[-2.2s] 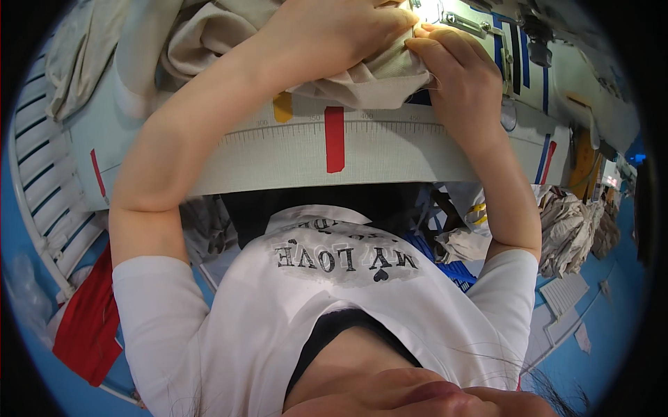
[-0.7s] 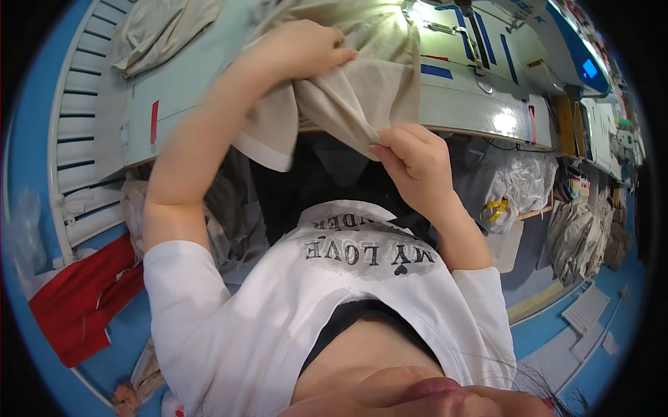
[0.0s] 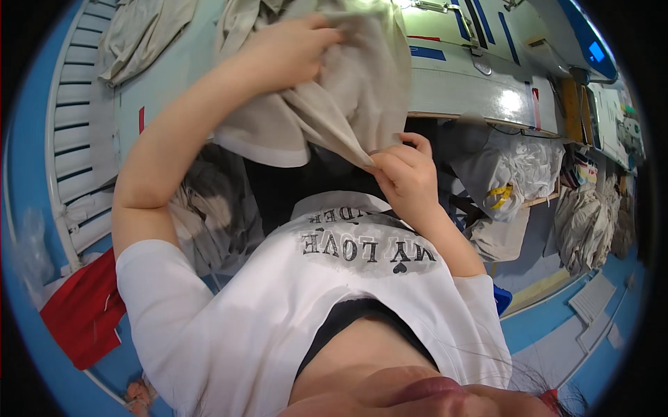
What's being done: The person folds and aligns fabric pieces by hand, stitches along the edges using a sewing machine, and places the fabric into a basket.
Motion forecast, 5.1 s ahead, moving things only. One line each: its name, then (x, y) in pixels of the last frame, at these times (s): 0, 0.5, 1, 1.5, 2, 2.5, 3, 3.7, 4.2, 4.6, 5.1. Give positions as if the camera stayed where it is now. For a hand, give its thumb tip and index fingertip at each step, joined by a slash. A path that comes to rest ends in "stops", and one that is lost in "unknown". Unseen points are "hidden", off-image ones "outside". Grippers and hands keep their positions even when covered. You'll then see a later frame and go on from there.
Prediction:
beige garment: (324, 73) (293, 79) (282, 90) (280, 96) (272, 98) (271, 101) (292, 97) (312, 110) (318, 121) stops
left hand: (318, 54)/(337, 28) (351, 142)/(359, 123) (344, 147)/(354, 121) (341, 150)/(347, 119) (328, 148)/(343, 125) (347, 147)/(340, 125) (366, 149)/(372, 138) (369, 48)/(383, 37) (355, 70)/(386, 55) (364, 79)/(390, 64) (362, 70)/(394, 56)
right hand: (368, 169)/(372, 163) (345, 192)/(337, 183) (341, 203)/(332, 195) (393, 103)/(388, 95) (364, 95)/(351, 87) (370, 98)/(362, 92) (392, 128)/(379, 112) (402, 137)/(394, 126) (402, 141)/(397, 129) stops

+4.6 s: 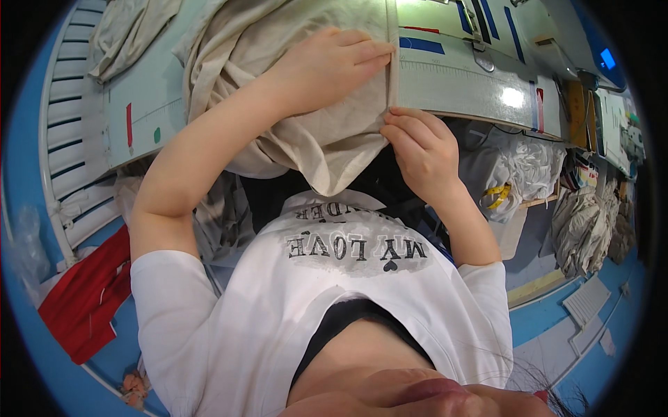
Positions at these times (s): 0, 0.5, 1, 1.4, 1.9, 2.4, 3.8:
beige garment: (308, 120) (310, 115) (280, 57) (303, 69) (284, 33) (274, 29) (316, 23)
left hand: (357, 72)/(385, 57) (355, 63)/(390, 49) (364, 68)/(399, 56) (375, 31)/(398, 18) (369, 53)/(394, 40) (368, 47)/(393, 36) outside
right hand: (394, 142)/(389, 128) (398, 141)/(393, 127) (411, 145)/(404, 131) (410, 100)/(401, 83) (405, 103)/(396, 83) (405, 98)/(396, 81) (400, 35)/(397, 25)

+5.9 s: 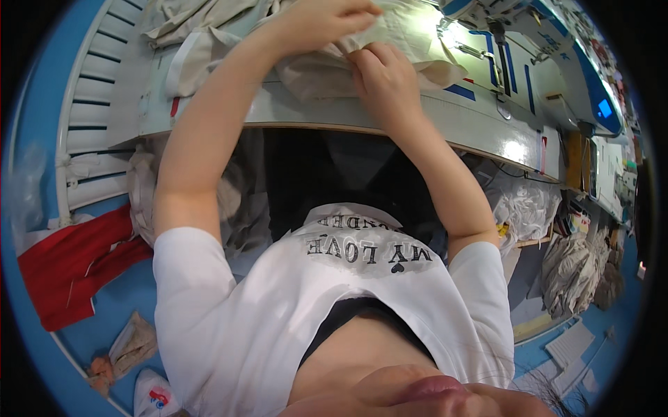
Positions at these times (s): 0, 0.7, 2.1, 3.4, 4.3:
beige garment: (318, 68) (361, 101) (359, 131) (350, 65) (360, 99)
left hand: (349, 27)/(353, 18) (343, 79)/(381, 73) (404, 93)/(412, 83) (405, 109)/(431, 108) (421, 79)/(437, 71)
right hand: (356, 65)/(351, 59) (391, 180)/(396, 174) (410, 199)/(418, 196) (407, 197)/(413, 193) (420, 158)/(426, 151)

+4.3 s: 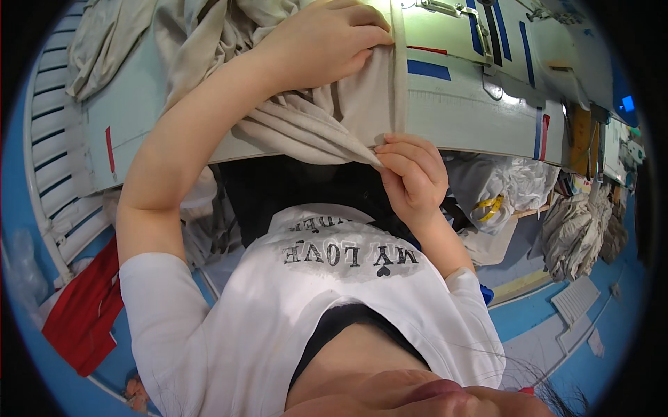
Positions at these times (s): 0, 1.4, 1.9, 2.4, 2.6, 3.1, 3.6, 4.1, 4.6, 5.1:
beige garment: (287, 104) (266, 48) (230, 25) (238, 43) (238, 44) (232, 24) (228, 17) (226, 9) (218, 9) (226, 19)
left hand: (369, 56)/(391, 41) (360, 95)/(395, 89) (362, 47)/(392, 37) (367, 94)/(395, 52) (360, 99)/(398, 60) (360, 61)/(391, 32) (368, 52)/(386, 30) (367, 26)/(381, 12) (369, 11)/(370, 2) (375, 16)/(371, 6)
right hand: (378, 162)/(383, 157) (383, 163)/(390, 159) (386, 105)/(390, 93) (391, 106)/(392, 97) (391, 109)/(391, 100) (394, 65)/(396, 58) (403, 55)/(395, 42) (401, 30)/(395, 16) (401, 21)/(400, 13) (401, 18)/(398, 6)

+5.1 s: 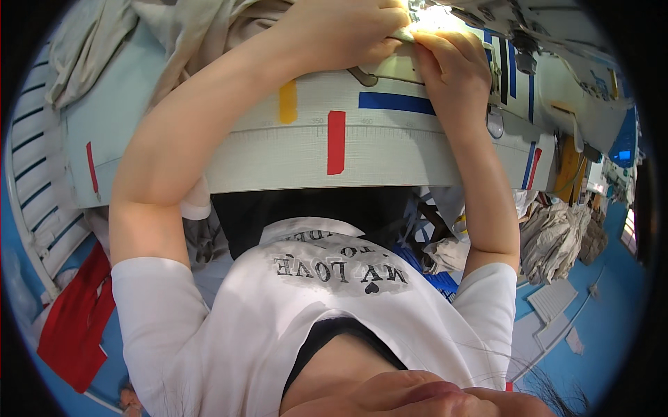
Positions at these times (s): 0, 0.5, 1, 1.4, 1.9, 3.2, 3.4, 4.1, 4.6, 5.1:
beige garment: (224, 26) (212, 16) (199, 35) (157, 80) (178, 107) (246, 38) (273, 55) (302, 63) (297, 73) (278, 82)
left hand: (390, 41)/(387, 29) (329, 44)/(346, 29) (121, 150)/(102, 142) (121, 186)/(109, 119) (306, 165)/(311, 149) (253, 67)/(246, 26) (262, 136)/(270, 95) (275, 130)/(291, 113) (249, 33)/outside (140, 53)/(147, 26)
right hand: (416, 46)/(415, 33) (415, 52)/(405, 36) (307, 76)/(290, 55) (192, 134)/(180, 99) (232, 164)/(220, 126) (458, 123)/(444, 110) (477, 111)/(466, 101) (384, 106)/(382, 88) (354, 67)/(347, 41) (364, 104)/(357, 78)

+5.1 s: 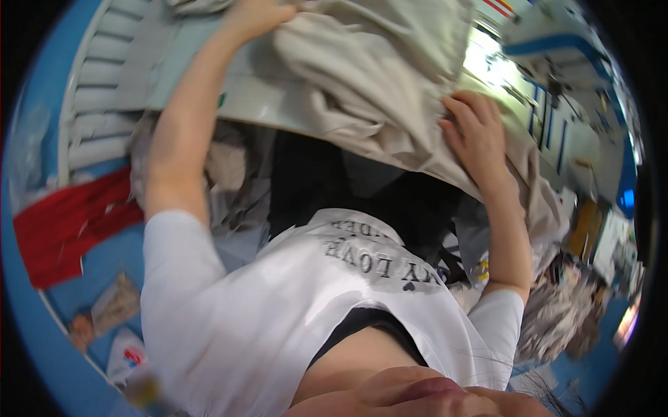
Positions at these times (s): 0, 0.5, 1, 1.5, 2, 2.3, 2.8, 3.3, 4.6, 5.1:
beige garment: (391, 78) (403, 124) (410, 129) (408, 122) (412, 120) (417, 116) (417, 109) (424, 106) (436, 112) (446, 118)
left hand: (291, 4)/outside (430, 90)/(448, 79) (426, 92)/(456, 81) (422, 85)/(458, 80) (437, 90)/(467, 81) (448, 94)/(481, 87) (455, 89)/(483, 86) (461, 83)/(484, 80) (394, 180)/(420, 160) (392, 147)/(414, 149)
right hand: (443, 120)/(446, 98) (460, 127)/(464, 114) (481, 94)/(477, 81) (477, 102)/(469, 86) (486, 110)/(475, 89) (494, 105)/(487, 89) (501, 104)/(492, 85) (504, 103)/(493, 82) (540, 200)/(548, 166) (439, 172)/(435, 154)

